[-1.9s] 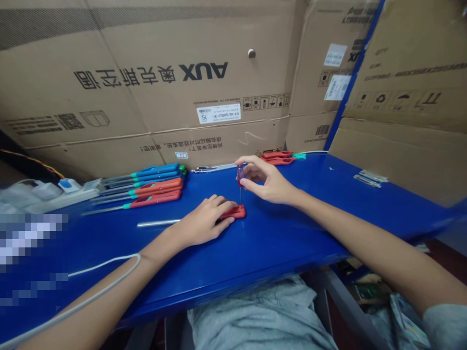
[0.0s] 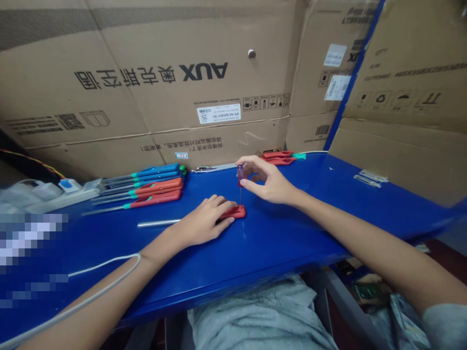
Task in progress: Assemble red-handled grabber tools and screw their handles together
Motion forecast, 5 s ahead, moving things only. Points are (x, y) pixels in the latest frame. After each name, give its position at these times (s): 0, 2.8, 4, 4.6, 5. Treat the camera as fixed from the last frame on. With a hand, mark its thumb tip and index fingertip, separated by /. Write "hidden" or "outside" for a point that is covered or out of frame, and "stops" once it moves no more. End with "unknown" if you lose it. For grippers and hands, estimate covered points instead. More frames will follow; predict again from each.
left hand: (235, 218)/(241, 209) (233, 250)/(230, 236) (240, 221)/(233, 212) stops

